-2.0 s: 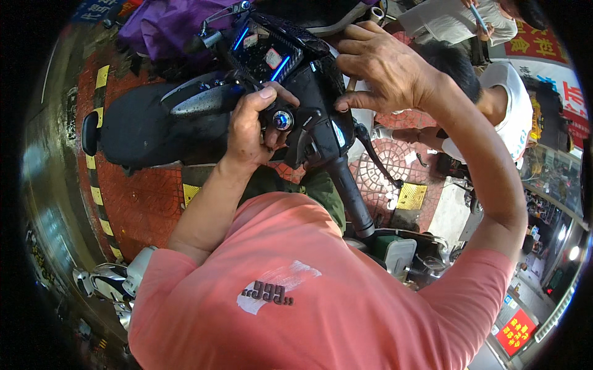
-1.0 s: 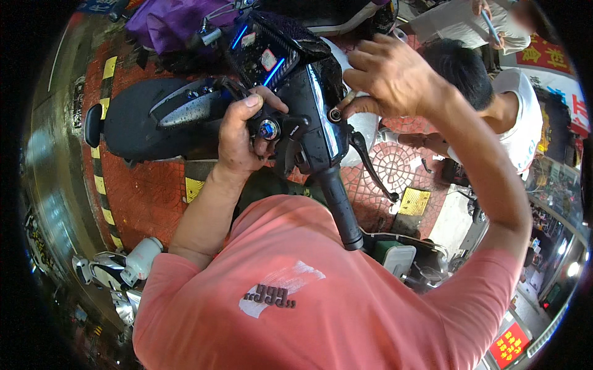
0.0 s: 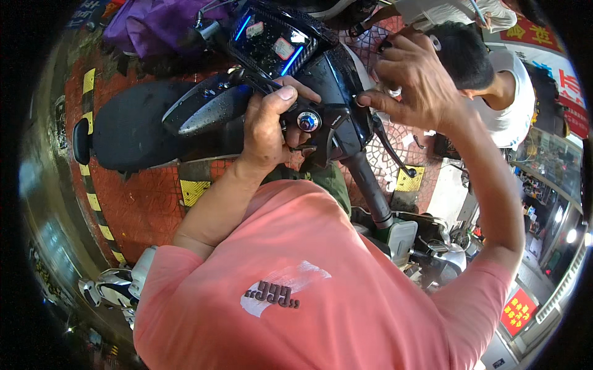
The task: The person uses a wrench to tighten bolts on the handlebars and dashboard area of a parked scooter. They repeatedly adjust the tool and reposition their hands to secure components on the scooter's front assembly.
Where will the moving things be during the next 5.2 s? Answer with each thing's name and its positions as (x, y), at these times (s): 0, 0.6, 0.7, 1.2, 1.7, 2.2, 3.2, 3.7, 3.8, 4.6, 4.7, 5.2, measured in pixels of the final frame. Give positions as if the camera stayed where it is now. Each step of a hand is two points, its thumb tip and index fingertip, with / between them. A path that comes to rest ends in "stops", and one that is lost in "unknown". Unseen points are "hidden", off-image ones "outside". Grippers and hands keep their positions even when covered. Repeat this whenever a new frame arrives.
black rearview mirror with bracket: (237, 85) (235, 88) (236, 88) (233, 89) (227, 91) (224, 93) (234, 100) (225, 98) (238, 128) (322, 183) (325, 183) (327, 191)
metal ring wrench: (397, 78) (380, 66) (380, 64) (379, 63) (375, 59) (374, 64) (392, 89) (393, 103) (400, 103) (397, 102) (396, 102) (398, 108)
left hand: (286, 91)/(311, 103) (286, 88)/(309, 102) (287, 88)/(309, 101) (286, 90)/(310, 106) (287, 92)/(313, 108) (286, 91)/(312, 107) (288, 98)/(310, 111) (282, 107)/(303, 124) (312, 165)/(322, 173) (361, 245)/(356, 231) (361, 241)/(353, 228) (359, 242)/(349, 230)
right hand: (366, 104)/(396, 88) (379, 99)/(379, 63) (378, 98)/(379, 62) (372, 108)/(386, 70) (373, 104)/(384, 67) (373, 102)/(381, 63) (355, 109)/(389, 91) (357, 119)/(395, 109) (374, 118)/(405, 108) (378, 108)/(411, 106) (377, 108)/(411, 107) (378, 108)/(409, 112)

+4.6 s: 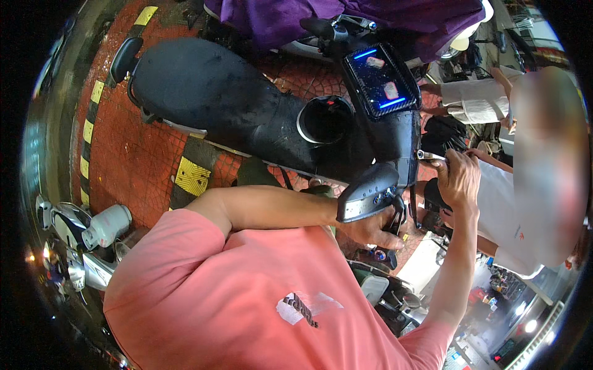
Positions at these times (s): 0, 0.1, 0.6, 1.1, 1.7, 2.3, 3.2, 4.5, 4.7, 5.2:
black rearview mirror with bracket: (382, 196) (382, 198) (380, 205) (402, 195) (262, 95) (169, 120) (159, 133) (168, 141) (165, 140) (171, 125)
metal ring wrench: (445, 158) (444, 158) (444, 163) (450, 163) (449, 163) (452, 163) (450, 142) (364, 196) (359, 185) (158, 127)
black scooter seat: (208, 92) (208, 92) (208, 92) (208, 92) (208, 92) (208, 92) (208, 92) (208, 92) (195, 93) (204, 56)
left hand: (403, 250)/(393, 243) (400, 249)/(391, 240) (399, 249)/(389, 240) (413, 244)/(404, 236) (306, 111)/(310, 128) (191, 107)/(198, 115) (174, 118)/(179, 126) (173, 124)/(177, 130) (172, 124)/(176, 129) (189, 116)/(197, 114)
right hand: (434, 158)/(451, 165) (434, 157)/(450, 166) (433, 158)/(448, 168) (437, 161)/(455, 172) (440, 163)/(456, 172) (448, 158)/(463, 167) (445, 138)/(456, 139) (351, 195)/(357, 197) (347, 184)/(353, 183) (146, 146)/(168, 148)

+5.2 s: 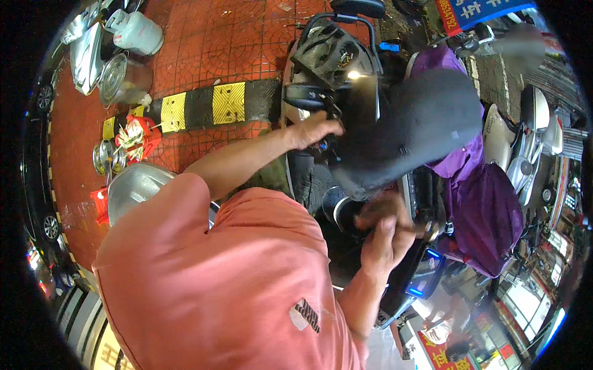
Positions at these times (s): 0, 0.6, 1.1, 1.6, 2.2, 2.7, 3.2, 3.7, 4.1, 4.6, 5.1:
black rearview mirror with bracket: (320, 105) (359, 142) (357, 151) (360, 155) (362, 163) (348, 168) (310, 99) (281, 89) (297, 83) (421, 224) (415, 260)
metal ring wrench: (412, 228) (381, 32) (356, 53) (353, 56) (355, 56) (366, 66) (417, 141) (424, 299) (413, 307) (402, 312) (385, 324)
black scooter seat: (408, 128) (466, 189) (470, 187) (473, 182) (476, 189) (462, 202) (405, 94) (365, 130) stops
small gold bolt: hidden hidden hidden hidden hidden hidden (381, 106) (432, 282) (423, 291) (400, 301) (388, 311)
left hand: (342, 130)/(343, 131) (370, 175)/(362, 181) (365, 178)/(356, 186) (365, 178)/(357, 189) (371, 190)/(375, 196) (364, 187)/(366, 190) (331, 111)/(330, 118) (299, 84)/(293, 96) (317, 85)/(311, 95) (419, 250)/(400, 251) (415, 280)/(393, 282)
right hand: (387, 213)/(371, 211) (369, 10)/(365, 16) (349, 54)/(356, 53) (351, 64)/(355, 60) (349, 61)/(358, 63) (357, 54)/(361, 56) (388, 114)/(388, 107) (429, 294)/(435, 282) (422, 300)/(427, 290) (408, 309)/(404, 297) (391, 319)/(389, 311)

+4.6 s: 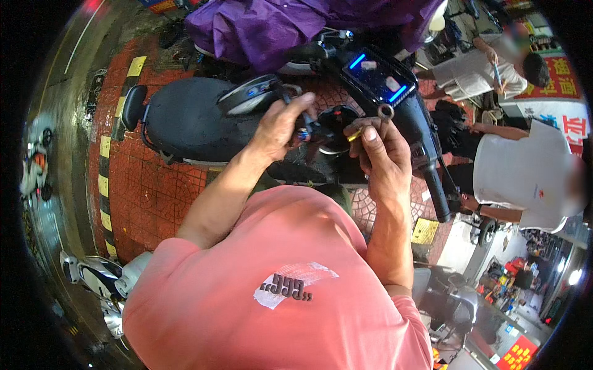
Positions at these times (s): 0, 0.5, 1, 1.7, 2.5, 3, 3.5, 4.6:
black rearview mirror with bracket: (269, 92) (323, 99) (308, 95) (295, 105) (313, 117) (333, 101) (325, 122) (365, 139)
metal ring wrench: (378, 134) (416, 155) (375, 139) (352, 141) (378, 216) (402, 229) (459, 236) (398, 190)
small gold bolt: (355, 135) (395, 147) hidden hidden hidden hidden (472, 235) hidden
left hand: (305, 94)/(307, 117) (359, 100)/(355, 129) (343, 86)/(346, 110) (328, 87)/(343, 103) (315, 97)/(321, 118) (352, 108)/(347, 127) (331, 120)/(326, 146) (334, 174)/(353, 137)
right hand: (369, 127)/(357, 126) (408, 145)/(398, 144) (374, 132)/(365, 134) (343, 137)/(349, 138) (375, 214)/(377, 219) (401, 222)/(397, 225) (473, 233)/(470, 222) (362, 187)/(364, 172)

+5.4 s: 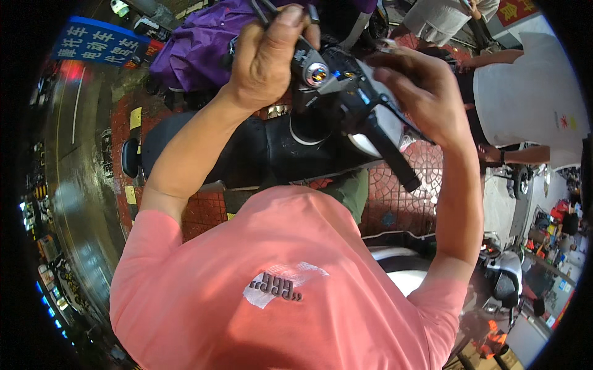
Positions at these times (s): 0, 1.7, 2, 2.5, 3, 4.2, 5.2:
black rearview mirror with bracket: (289, 37) (157, 149) (161, 181) (196, 168) (207, 161) (212, 155) (200, 134)
metal ring wrench: (398, 57) (297, 82) (278, 133) (232, 166) (232, 148) (249, 141) (303, 138)
left hand: (284, 16)/(301, 39) (136, 140)/(154, 134) (150, 182)/(164, 180) (188, 167)/(201, 166) (204, 158)/(215, 146) (221, 149)/(230, 145) (208, 124)/(211, 127)
right hand: (379, 71)/(370, 60) (260, 84)/(250, 91) (262, 137)/(259, 143) (224, 173)/(225, 169) (228, 164)/(228, 164) (238, 150)/(243, 151) (292, 123)/(296, 140)

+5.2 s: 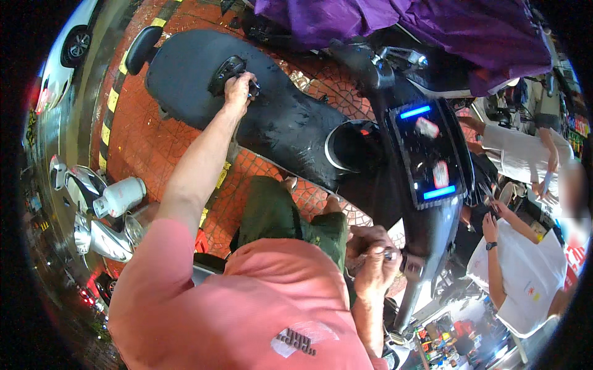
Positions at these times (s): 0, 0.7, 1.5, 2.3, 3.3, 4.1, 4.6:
black rearview mirror with bracket: (235, 79) (237, 72) (240, 74) (245, 17) (248, 24) (266, 28) (271, 29)
metal ring wrench: (372, 255) (309, 99) (312, 102) (323, 105) hidden hidden hidden
left hand: (253, 75)/(254, 79) (255, 76)/(253, 83) (261, 76)/(260, 86) (253, 10)/(256, 15) (260, 24)/(262, 30) (279, 30)/(279, 35) (290, 26)/(293, 34)
right hand: (380, 244)/(358, 231) (304, 94)/(311, 97) (306, 98)/(313, 100) (317, 102)/(321, 109) (307, 87)/(312, 86) (299, 80)/(302, 79) (324, 85)/(327, 84)

